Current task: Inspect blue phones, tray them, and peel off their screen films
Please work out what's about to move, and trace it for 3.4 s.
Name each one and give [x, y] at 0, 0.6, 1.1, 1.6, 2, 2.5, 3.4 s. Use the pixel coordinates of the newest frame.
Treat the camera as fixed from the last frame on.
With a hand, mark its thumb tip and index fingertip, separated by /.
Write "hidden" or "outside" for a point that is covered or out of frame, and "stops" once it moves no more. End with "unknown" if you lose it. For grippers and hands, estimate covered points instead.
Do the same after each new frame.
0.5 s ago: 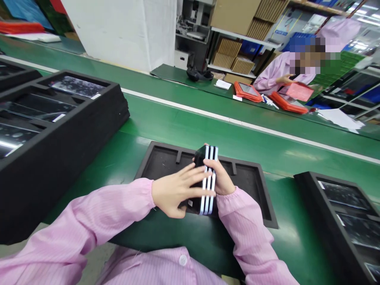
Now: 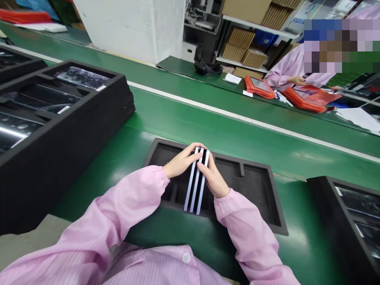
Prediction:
blue phone: [191, 180] [192, 181] [192, 182] [194, 182] [195, 184] [196, 184] [198, 189]
blue phone: [197, 180] [198, 182] [198, 183] [201, 183] [201, 185] [203, 185] [207, 191]
blue phone: [203, 182] [204, 183] [204, 184] [207, 184] [207, 186] [209, 186] [215, 193]
left hand: [203, 154]/[206, 149] [196, 175]/[208, 147] [202, 178]/[209, 150] [204, 174]/[212, 152] [204, 170]/[213, 153] [206, 169]/[215, 152] [206, 234]/[202, 158]
right hand: [197, 162]/[199, 148] [202, 173]/[206, 149] [202, 175]/[205, 149] [207, 171]/[207, 150] [210, 167]/[208, 151] [206, 167]/[209, 150] unknown

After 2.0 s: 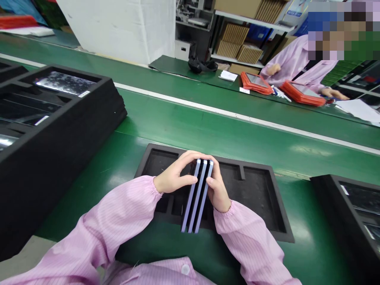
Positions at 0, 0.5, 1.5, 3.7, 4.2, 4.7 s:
blue phone: [191, 196] [191, 196] [191, 209] [196, 202] [195, 197] [203, 185]
blue phone: [198, 196] [199, 196] [202, 211] [206, 203] [208, 196] [214, 185]
blue phone: [204, 197] [206, 197] [210, 213] [214, 204] [213, 195] [217, 186]
left hand: [200, 180]/[209, 159] [202, 178]/[211, 159] [203, 258]/[192, 176] [206, 234]/[208, 180] [205, 221]/[218, 223] [189, 192]/[220, 201]

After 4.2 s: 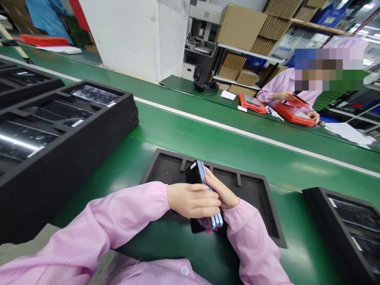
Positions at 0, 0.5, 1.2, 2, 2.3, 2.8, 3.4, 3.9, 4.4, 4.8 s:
blue phone: [197, 196] [204, 186] [190, 189] stops
blue phone: [208, 195] [213, 187] [194, 190] stops
blue phone: [213, 194] [216, 188] [198, 191] stops
left hand: [205, 216]/[216, 218] [191, 193]/[218, 200] [201, 167]/[204, 161] [198, 159]/[202, 162] [197, 159]/[202, 161] [197, 159]/[201, 161] [197, 159]/[202, 161] [199, 160]/[203, 161] [199, 162]/[203, 161] [197, 159]/[203, 161]
right hand: [204, 174]/[198, 164] [207, 167]/[204, 165] [193, 176]/[199, 158] [198, 168]/[198, 160] [196, 169]/[198, 162] [195, 173]/[197, 162] [195, 176]/[195, 163] [195, 181]/[197, 161] [201, 179]/[199, 161] [201, 177]/[198, 161]

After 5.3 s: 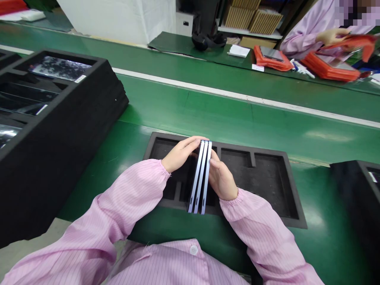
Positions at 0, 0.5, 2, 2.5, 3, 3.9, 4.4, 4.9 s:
blue phone: [195, 177] [195, 176] [200, 194] [204, 184] [182, 182] [163, 175] [161, 177] [198, 159]
blue phone: [201, 177] [201, 176] [210, 194] [214, 180] [205, 176] [202, 183] [202, 183] [222, 183]
blue phone: [207, 177] [207, 177] [216, 197] [220, 178] [220, 175] [239, 177] [230, 188] [243, 209]
black foam tray: [221, 180] [221, 180] [221, 180] [221, 180] [221, 180] [221, 180] [209, 188] [226, 194]
left hand: [200, 140]/[208, 142] [200, 140]/[207, 142] [210, 225]/[218, 169] [216, 206]/[230, 207] [178, 188]/[186, 191] [143, 178]/[172, 182] unknown

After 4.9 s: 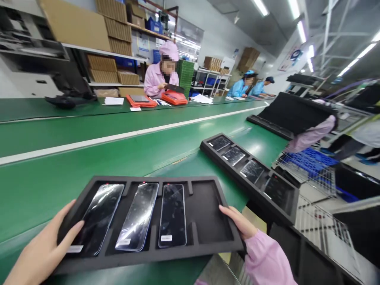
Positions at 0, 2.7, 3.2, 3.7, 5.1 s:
blue phone: [97, 218] [179, 162] [189, 151] [197, 154] hidden
blue phone: [138, 215] [197, 178] [204, 167] [210, 172] hidden
blue phone: [173, 215] [216, 197] [218, 185] [224, 192] hidden
black foam tray: [153, 218] [207, 197] [216, 187] [223, 194] hidden
right hand: [218, 205]/[215, 210] [281, 211]/[281, 211] [286, 211]/[289, 211] [283, 202]/[278, 202] unknown

